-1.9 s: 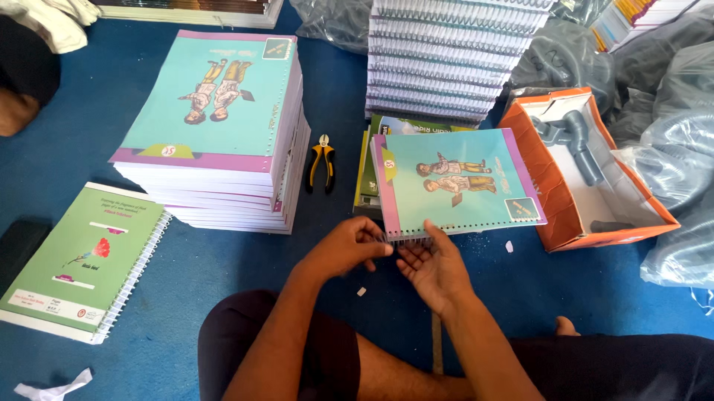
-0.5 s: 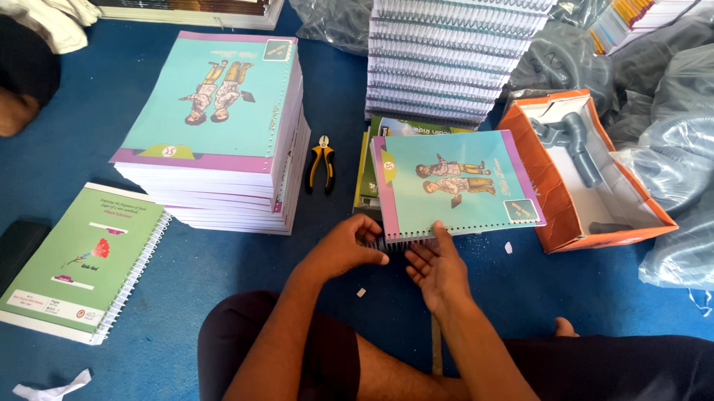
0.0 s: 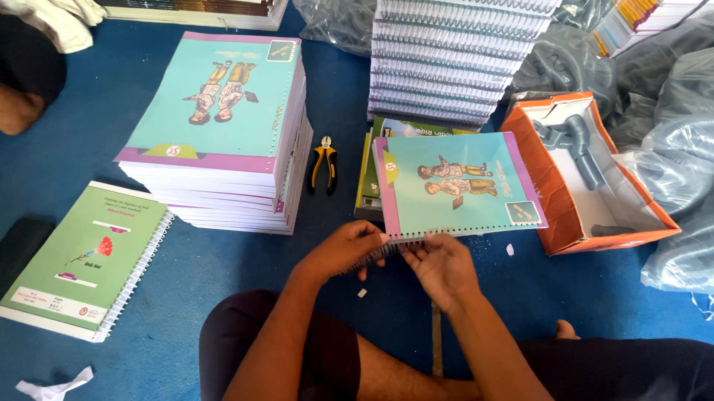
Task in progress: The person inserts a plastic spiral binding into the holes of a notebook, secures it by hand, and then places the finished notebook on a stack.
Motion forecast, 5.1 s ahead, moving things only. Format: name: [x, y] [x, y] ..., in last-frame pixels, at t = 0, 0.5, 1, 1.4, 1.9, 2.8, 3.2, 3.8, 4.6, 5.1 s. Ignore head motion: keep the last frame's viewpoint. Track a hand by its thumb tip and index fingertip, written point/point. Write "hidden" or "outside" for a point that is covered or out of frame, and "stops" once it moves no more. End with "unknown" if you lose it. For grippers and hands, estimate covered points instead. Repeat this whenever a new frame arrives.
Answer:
left hand: [387, 236]/[385, 241] [382, 236]/[378, 236] [383, 247]/[382, 247] [389, 258]/[382, 233] [391, 239]/[384, 240] [392, 251]/[385, 221] [391, 255]/[377, 220] [390, 250]/[380, 230] [382, 221]/[381, 234] [388, 228]/[380, 237]
right hand: [428, 228]/[420, 223] [424, 241]/[425, 229] [424, 235]/[424, 225] [423, 219]/[413, 233] [448, 229]/[421, 231] [427, 222]/[418, 235] [423, 224]/[417, 234] [434, 227]/[423, 231] [439, 236]/[423, 233] [441, 221]/[423, 225]

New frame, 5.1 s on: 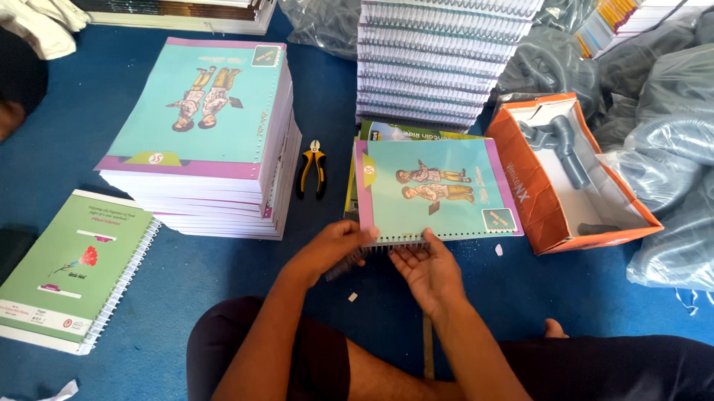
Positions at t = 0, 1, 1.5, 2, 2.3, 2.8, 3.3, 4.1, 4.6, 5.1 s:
dark plastic spiral coil: [374, 247] [379, 245] [379, 248] [383, 240] [377, 238] [367, 230] stops
left hand: [375, 233]/[369, 241] [344, 218]/[341, 225] [335, 212]/[330, 220] [362, 225]/[351, 230] [383, 230]/[369, 235] [379, 225]/[374, 231] [370, 215]/[377, 223] [363, 214]/[368, 217] [376, 221]/[373, 225] [366, 221]/[371, 218]
right hand: [429, 224]/[411, 228] [456, 215]/[443, 228] [458, 225]/[442, 226] [453, 221]/[442, 222] [453, 223]/[440, 223] [415, 259]/[408, 235] [410, 239]/[412, 229] [421, 231]/[408, 229] [428, 222]/[413, 242] [431, 225]/[414, 226]

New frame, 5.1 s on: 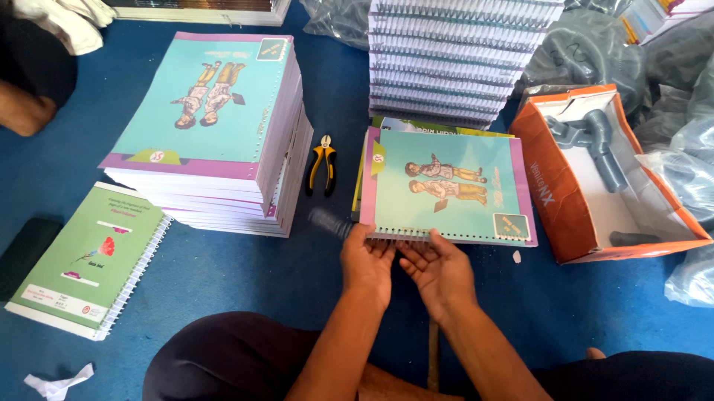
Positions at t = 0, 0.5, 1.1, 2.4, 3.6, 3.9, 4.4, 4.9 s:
left hand: [366, 223]/[373, 219] [378, 213]/[380, 229] [389, 217]/[389, 237] [374, 219]/[379, 217] [389, 222]/[388, 226] [382, 215]/[389, 225] [370, 221]/[381, 218] [371, 222]/[381, 221]
right hand: [435, 229]/[417, 230] [422, 231]/[416, 224] [416, 239]/[419, 228] [436, 224]/[419, 236] [448, 223]/[423, 234] [451, 229]/[422, 235] [453, 230]/[426, 233] [449, 225]/[421, 242]

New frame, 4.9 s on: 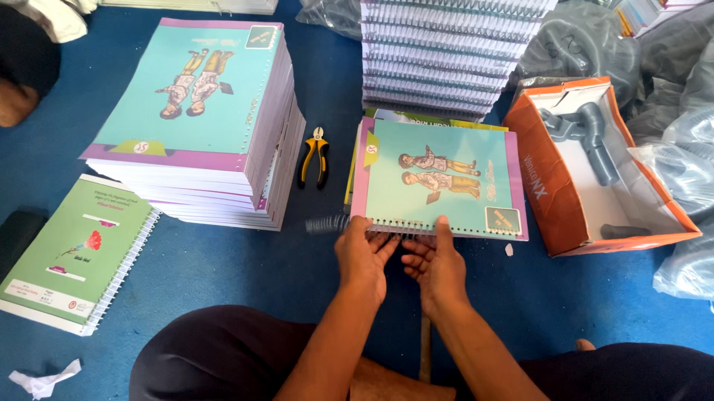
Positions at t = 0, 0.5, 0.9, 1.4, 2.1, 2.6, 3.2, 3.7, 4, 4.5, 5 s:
left hand: [365, 216]/[375, 215] [359, 207]/[372, 212] [366, 204]/[370, 225] [374, 213]/[371, 222] [375, 205]/[384, 224] [365, 211]/[370, 224] [364, 217]/[373, 213] [365, 206]/[382, 213] [370, 221]/[376, 217] [382, 207]/[378, 231] [378, 221]/[381, 217]
right hand: [444, 220]/[416, 236] [440, 219]/[421, 227] [426, 227]/[423, 221] [426, 228]/[418, 221] [421, 230]/[417, 222] [428, 227]/[417, 222] [445, 215]/[417, 231] [439, 222]/[419, 226] [447, 222]/[421, 225] [427, 229]/[424, 219] [435, 225]/[425, 223]

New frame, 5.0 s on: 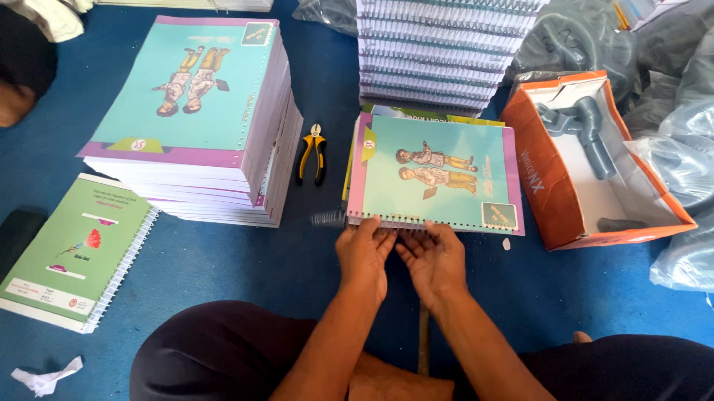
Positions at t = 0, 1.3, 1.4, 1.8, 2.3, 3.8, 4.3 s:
left hand: [375, 216]/[378, 212] [371, 212]/[373, 220] [374, 204]/[378, 226] [367, 207]/[374, 216] [367, 199]/[368, 210] [359, 206]/[365, 206] [354, 205]/[363, 202]
right hand: [432, 220]/[422, 218] [451, 214]/[427, 221] [452, 219]/[436, 216] [454, 209]/[427, 228] [441, 223]/[431, 216] [441, 219]/[420, 223] [451, 212]/[423, 233]

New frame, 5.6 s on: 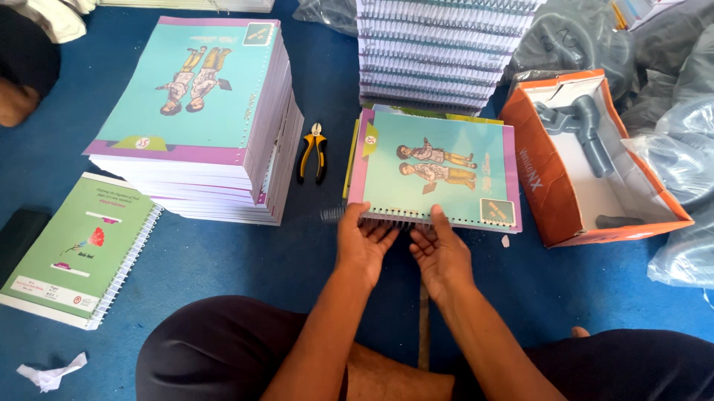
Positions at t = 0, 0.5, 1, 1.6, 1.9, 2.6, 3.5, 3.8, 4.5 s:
left hand: [364, 204]/[373, 202] [357, 195]/[375, 208] [376, 196]/[381, 219] [373, 200]/[375, 217] [367, 200]/[374, 213] [363, 206]/[365, 210] [372, 208]/[370, 209] stops
right hand: [435, 210]/[428, 220] [432, 219]/[427, 219] [435, 219]/[426, 223] [461, 219]/[432, 224] [456, 215]/[434, 237] [463, 220]/[445, 220] [438, 221]/[430, 217] [434, 220]/[434, 222] [437, 211]/[427, 228]

